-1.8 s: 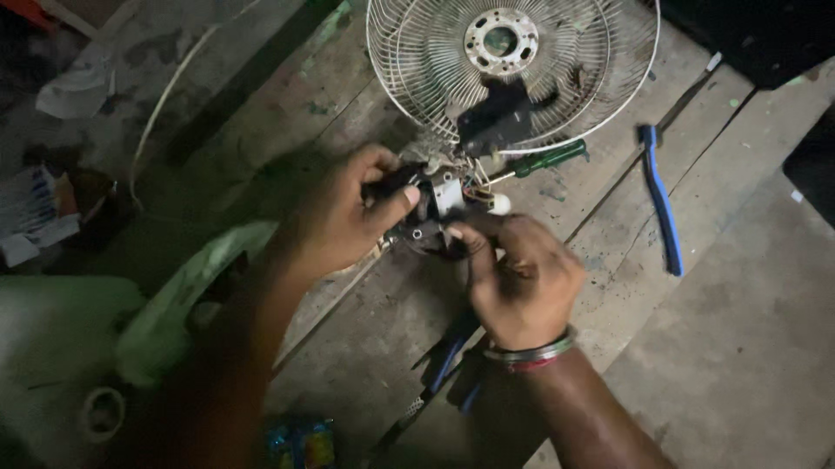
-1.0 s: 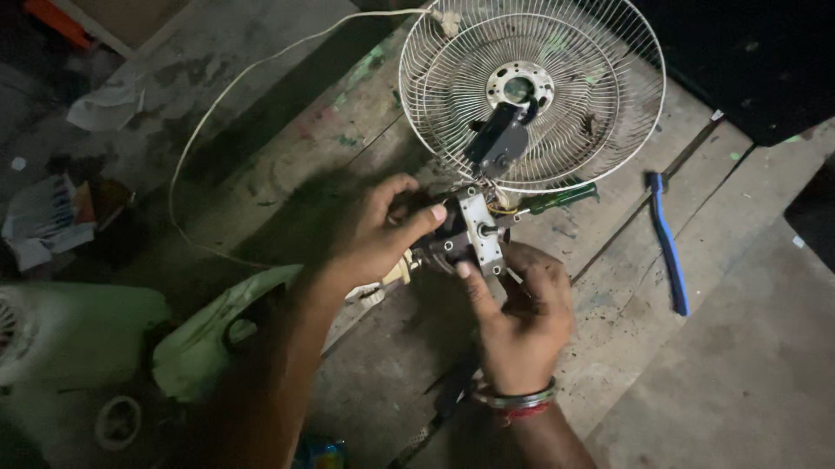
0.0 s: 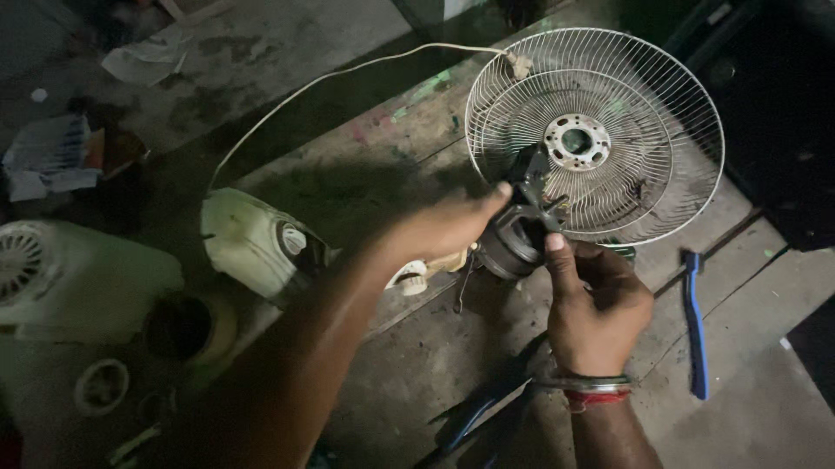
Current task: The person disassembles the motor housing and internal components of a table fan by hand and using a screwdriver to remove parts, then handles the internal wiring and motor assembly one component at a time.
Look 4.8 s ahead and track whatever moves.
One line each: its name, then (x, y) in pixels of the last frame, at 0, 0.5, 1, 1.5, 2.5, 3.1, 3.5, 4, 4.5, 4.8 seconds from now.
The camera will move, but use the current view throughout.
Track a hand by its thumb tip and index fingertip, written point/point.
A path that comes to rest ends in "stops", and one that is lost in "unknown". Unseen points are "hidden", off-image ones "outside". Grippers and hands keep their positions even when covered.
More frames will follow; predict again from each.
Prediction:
metal fan motor assembly: (519, 234) (511, 227) (516, 227) (509, 235) (495, 264) (520, 288) (564, 279) (560, 268) (557, 273) (533, 275)
white plastic fan base with cord: (261, 245) (255, 263) (270, 282) (270, 320) (279, 362) (375, 346) (425, 340) (413, 345) (403, 350) (377, 343)
black plastic gearbox housing: (527, 169) (508, 152) (513, 164) (517, 161) (511, 183) (538, 235) stops
left hand: (518, 211)/(490, 215) (486, 279)/(475, 240) (497, 278)/(475, 234) (504, 311)/(475, 238) (502, 291)/(434, 231) (488, 256)/(469, 251) (522, 229)/(511, 236) (509, 235)/(503, 240) (532, 252)/(509, 243) (533, 293)/(488, 253)
right hand: (557, 243)/(564, 249) (560, 235)/(563, 236) (562, 232)/(564, 245) (544, 254)/(562, 259) (533, 319)/(556, 294) (203, 314)/(183, 281) (197, 338)/(207, 302) (213, 327)/(225, 305) (199, 329)/(213, 302) (285, 268)/(254, 261)

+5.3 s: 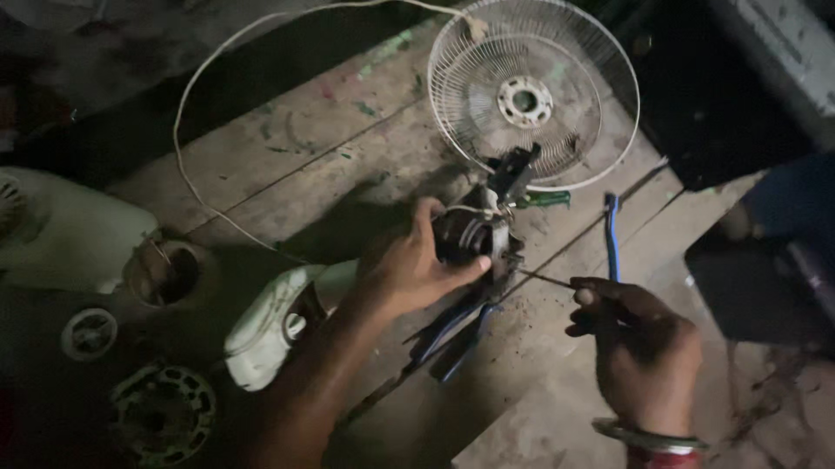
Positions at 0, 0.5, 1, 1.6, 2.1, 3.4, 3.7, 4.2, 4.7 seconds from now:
metal fan motor assembly: (472, 240) (478, 243) (484, 243) (474, 238) (496, 252) (521, 262) (523, 262) (523, 266) (513, 266)
white plastic fan base with cord: (277, 323) (286, 322) (285, 318) (288, 314) (334, 327) (347, 278) (354, 277) (350, 281) (334, 282)
black plastic gearbox housing: (513, 171) (517, 172) (523, 171) (513, 175) (545, 197) (581, 222) (585, 224) (587, 229) (573, 234)
long thin metal bolt: (545, 279) (518, 270) (514, 269) (509, 267) (520, 278) (542, 279) (539, 283) stops
left hand: (486, 264)/(432, 200) (469, 230)/(443, 203) (444, 245)/(448, 233) (462, 252)/(439, 186) (461, 259)/(482, 213) (503, 287)/(491, 257) (513, 288)/(497, 257) (507, 299)/(488, 282) (499, 302)/(479, 270)
right hand: (585, 297)/(583, 287) (554, 290)/(555, 280) (534, 284)/(522, 268) (519, 262)/(524, 267) (546, 271)/(525, 304) (565, 284)/(558, 294) (562, 281)/(547, 298) (558, 292)/(553, 298) (552, 297)/(545, 298)

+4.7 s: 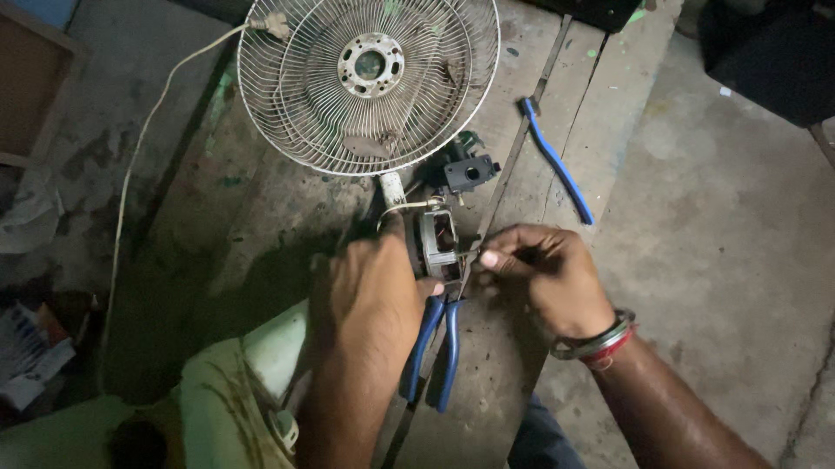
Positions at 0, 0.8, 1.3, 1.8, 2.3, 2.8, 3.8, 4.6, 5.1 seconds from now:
metal fan motor assembly: (432, 244) (426, 247) (394, 245) (387, 243) (368, 255) (353, 239) (374, 260) (427, 244) (395, 250)
white plastic fan base with cord: (235, 397) (226, 397) (227, 417) (220, 424) (210, 427) (158, 354) (218, 353) (288, 277) (257, 282)
black plastic gearbox housing: (468, 171) (482, 179) (427, 161) (420, 157) (391, 155) (440, 199) (453, 248) (483, 250) (470, 261)
long thin metal bolt: (466, 254) (457, 268) hidden hidden hidden hidden hidden hidden hidden
left hand: (435, 292)/(402, 269) (414, 301)/(390, 222) (418, 281)/(354, 223) (423, 269)/(321, 221) (389, 282)/(360, 236) (373, 307)/(303, 184) (411, 316)/(328, 216) (453, 279)/(389, 202) (418, 301)/(351, 200)
right hand: (484, 254)/(482, 256) (464, 265)/(470, 269) (424, 264)/(450, 266) (442, 263)/(435, 246) (425, 263)/(427, 221) (409, 258)/(405, 245) (429, 273)/(435, 258) outside outside

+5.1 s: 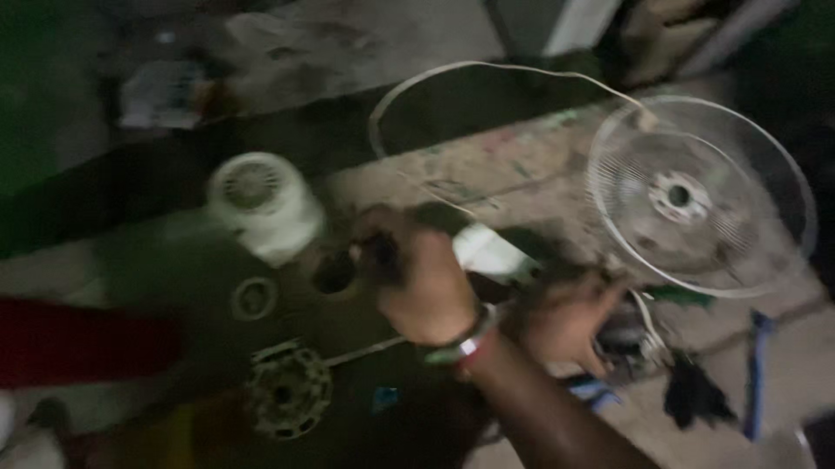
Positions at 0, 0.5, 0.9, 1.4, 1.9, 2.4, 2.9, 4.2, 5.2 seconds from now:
metal fan motor assembly: (626, 332) (642, 297) (642, 300) (631, 296) (635, 296) (638, 298) (613, 326) (636, 363) (615, 351)
white plastic fan base with cord: (489, 254) (484, 262) (526, 275) (508, 266) (507, 265) (516, 270) (512, 300) (539, 315) (559, 304)
black plastic gearbox housing: (695, 393) (742, 298) (718, 291) (712, 290) (716, 290) (718, 291) (659, 370) (651, 416) (631, 436)
long thin metal bolt: hidden (683, 394) (710, 365) (726, 359) (725, 353) (682, 337) hidden hidden hidden
left hand: (603, 377)/(629, 275) (643, 334)/(637, 247) (634, 327)/(656, 263) (626, 328)/(632, 257) (635, 328)/(636, 249) (630, 330)/(644, 242) (591, 379)/(616, 277) (625, 395)/(650, 332) (629, 388)/(645, 317)
right hand: (361, 256)/(358, 235) (682, 433)/(680, 424) (725, 398)/(721, 389) (733, 397)/(742, 388) (735, 392)/(742, 376) (686, 360)/(687, 361) (644, 400)/(650, 391) (660, 432)/(659, 399) (629, 414)/(645, 350)

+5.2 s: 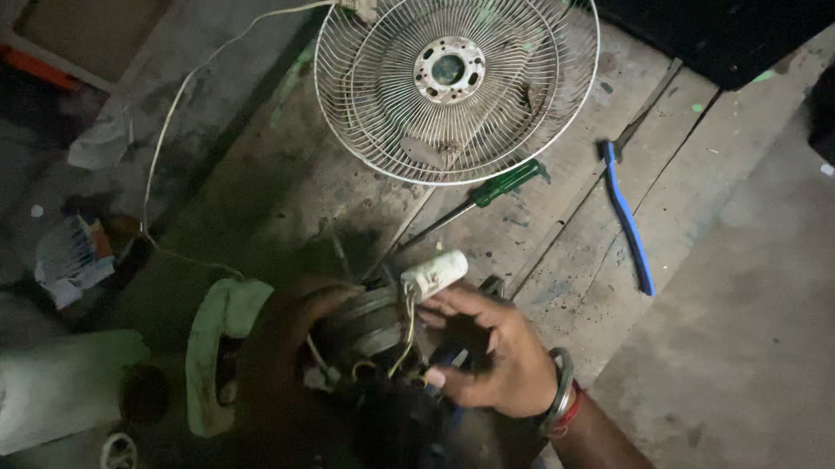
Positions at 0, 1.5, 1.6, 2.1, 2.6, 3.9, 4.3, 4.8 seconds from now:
metal fan motor assembly: (361, 332) (387, 283) (392, 282) (404, 308) (414, 331) (407, 256) (385, 259) (385, 259)
white plastic fan base with cord: (222, 349) (215, 351) (221, 349) (229, 350) (221, 361) (235, 333) (222, 324) (222, 324)
black plastic gearbox housing: (404, 423) (428, 265) (434, 258) (482, 363) (490, 395) (467, 297) (461, 289) (461, 289)
left hand: (385, 369)/(342, 291) (414, 313)/(404, 250) (411, 315)/(399, 249) (422, 357)/(385, 274) (426, 382)/(390, 303) (422, 302)/(391, 218) (336, 331)/(299, 283) (143, 444)/(153, 415)
right hand: (436, 376)/(428, 292) (449, 309)/(443, 287) (452, 310)/(447, 287) (469, 326)/(460, 295) (499, 342)/(480, 331) (503, 240)/(500, 241) (470, 303)/(472, 299) (227, 441)/(225, 422)

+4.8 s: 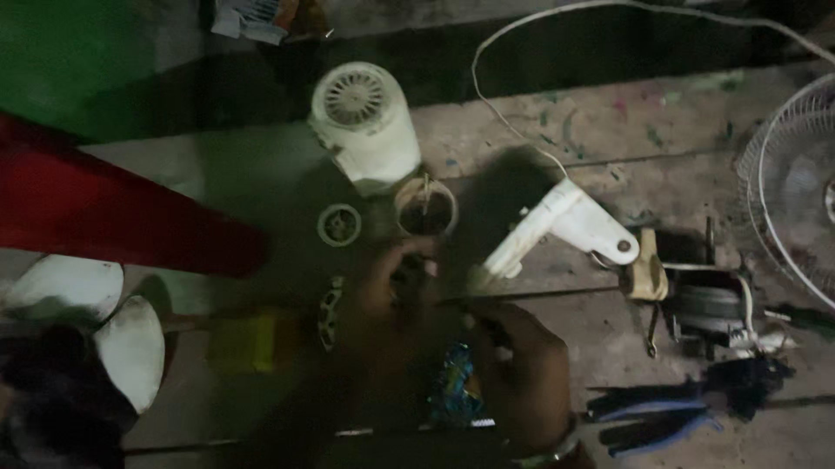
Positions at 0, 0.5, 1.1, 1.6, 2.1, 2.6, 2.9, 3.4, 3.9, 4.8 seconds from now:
black plastic gearbox housing: (746, 384) (746, 384) (746, 384) (746, 384) (746, 384) (746, 384) (746, 384) (746, 384) (746, 384) (769, 382)
long thin metal bolt: hidden hidden (565, 255) (700, 387) (737, 429) (740, 417) (726, 378) (706, 384) (682, 367) (738, 375)
left hand: (431, 273)/(433, 251) (409, 238)/(408, 213) (535, 256)/(542, 226) (669, 398)/(687, 372) (734, 359)/(695, 289) (681, 348)/(677, 256) (693, 341)/(700, 258) (680, 338)/(687, 251) (689, 339)/(702, 255) (698, 345)/(696, 251)
right hand: (474, 327)/(478, 309) (413, 244)/(419, 228) (569, 288)/(574, 270) (711, 415)/(714, 396) outside/(788, 460) (784, 467)/(791, 456) (726, 423)/(733, 436) (701, 429)/(710, 441) (662, 398)/(679, 379) (731, 429)/(757, 396)

